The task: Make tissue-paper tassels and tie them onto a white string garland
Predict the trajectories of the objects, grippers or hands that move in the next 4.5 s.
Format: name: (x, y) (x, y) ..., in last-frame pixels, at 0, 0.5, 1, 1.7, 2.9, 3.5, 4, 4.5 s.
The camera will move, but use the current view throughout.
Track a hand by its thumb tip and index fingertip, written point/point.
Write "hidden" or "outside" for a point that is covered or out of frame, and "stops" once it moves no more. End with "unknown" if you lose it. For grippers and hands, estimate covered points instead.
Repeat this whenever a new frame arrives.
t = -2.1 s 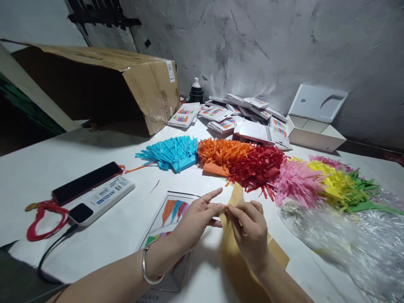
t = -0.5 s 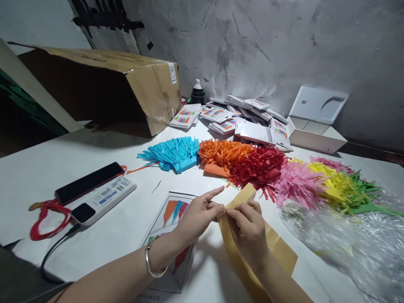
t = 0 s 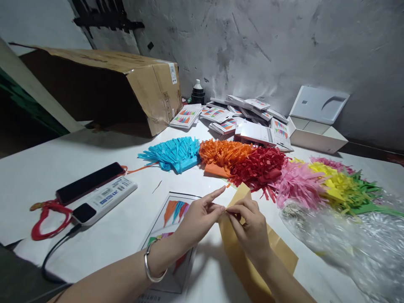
gold foil sheet: (256, 251) (256, 251) (254, 252) (244, 264) (232, 266) (238, 259) (240, 254) (241, 254)
left hand: (229, 207)/(224, 187) (229, 204)/(223, 187) (228, 206)/(223, 187) (232, 215)/(227, 192) (234, 219)/(231, 224) (231, 212)/(231, 213) (232, 213)/(234, 210) (232, 211)/(237, 209)
right hand: (231, 209)/(227, 213) (230, 214)/(224, 215) (230, 213)/(228, 206) (239, 206)/(239, 201) (235, 216)/(235, 221) (237, 213)/(231, 210) (239, 209)/(233, 209) (235, 209)/(230, 210)

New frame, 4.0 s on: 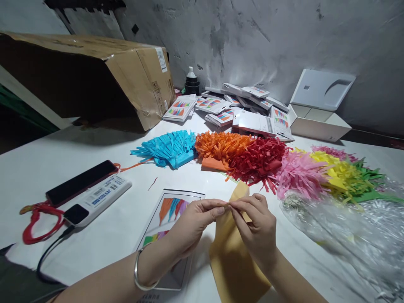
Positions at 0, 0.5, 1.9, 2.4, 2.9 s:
flat printed tassel box: (166, 240) (166, 240) (155, 235) outside hidden
left hand: (229, 210)/(232, 206) (229, 208)/(235, 205) (162, 217)/(159, 195) outside/(124, 277) outside

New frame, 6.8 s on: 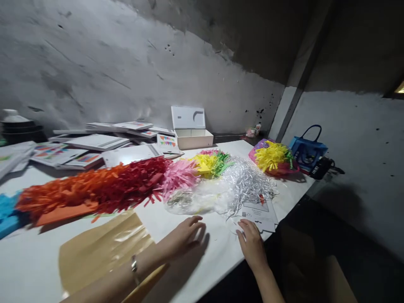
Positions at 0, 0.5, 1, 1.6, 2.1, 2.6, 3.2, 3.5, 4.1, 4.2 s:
unfolded white printed box blank: (259, 212) (259, 212) (259, 212) (259, 212) (266, 206) (269, 207) (272, 207) stops
left hand: (198, 241)/(209, 228) (170, 224)/(178, 215) (205, 210)/(210, 203) (201, 204)/(204, 207) (200, 206)/(203, 208) (199, 206)/(201, 209) stops
right hand: (240, 230)/(236, 223) (247, 219)/(254, 208) (251, 212)/(252, 208) (246, 214)/(254, 204) (257, 215)/(253, 205) (271, 218)/(264, 216) (259, 210)/(263, 202) stops

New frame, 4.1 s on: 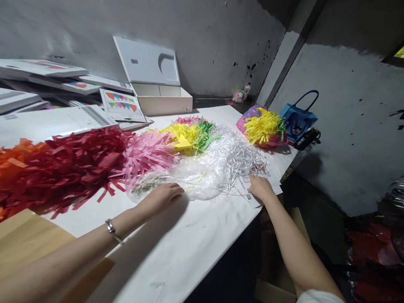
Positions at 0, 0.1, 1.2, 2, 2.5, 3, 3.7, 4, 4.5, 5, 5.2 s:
translucent plastic bag of strings: (182, 178) (182, 178) (182, 178) (182, 178) (182, 178) (182, 178) (182, 178) (181, 187) (171, 205) stops
left hand: (179, 195)/(183, 197) (180, 195)/(183, 197) (178, 195)/(182, 197) (179, 197)/(183, 200) (178, 197)/(183, 200) (179, 197)/(183, 200) (178, 197)/(183, 200) (179, 207)/(183, 212) (150, 236)/(153, 236) (122, 192)/(130, 194) (93, 190)/(103, 194)
right hand: (249, 186)/(250, 180) (250, 186)/(251, 179) (268, 182)/(259, 174) unknown

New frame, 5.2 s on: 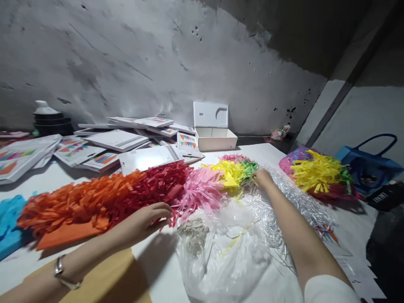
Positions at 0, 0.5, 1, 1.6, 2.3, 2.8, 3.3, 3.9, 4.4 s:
gold foil sheet: (101, 282) (101, 282) outside outside stops
dark green fringed tissue: (249, 172) (272, 165) outside outside outside outside outside outside outside
left hand: (169, 219)/(173, 224) (161, 212)/(167, 210) outside outside outside outside outside outside outside
right hand: (249, 178)/(249, 174) (284, 152)/(279, 150) outside/(236, 294) (157, 271)/(152, 270) outside outside outside outside outside

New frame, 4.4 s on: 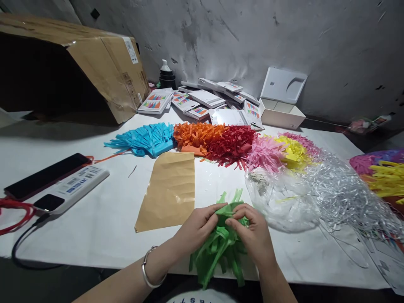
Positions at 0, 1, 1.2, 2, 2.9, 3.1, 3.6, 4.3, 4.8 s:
dark green fringed tissue: (221, 238) (227, 221) (235, 198) (314, 171) stops
light green fringed tissue: hidden (267, 229) (282, 233) hidden (227, 249) (222, 252) (232, 250) (232, 253) (232, 240)
left hand: (220, 214)/(232, 204) (230, 190)/(232, 190) (248, 163)/(237, 161) (311, 229)/(321, 226) (212, 186)/(224, 170) (237, 213)/(231, 197) (242, 214)/(234, 214) (251, 217)/(238, 220) (247, 208)/(239, 213)
right hand: (230, 216)/(234, 226) (288, 220)/(281, 220) (323, 242)/(316, 240) unknown

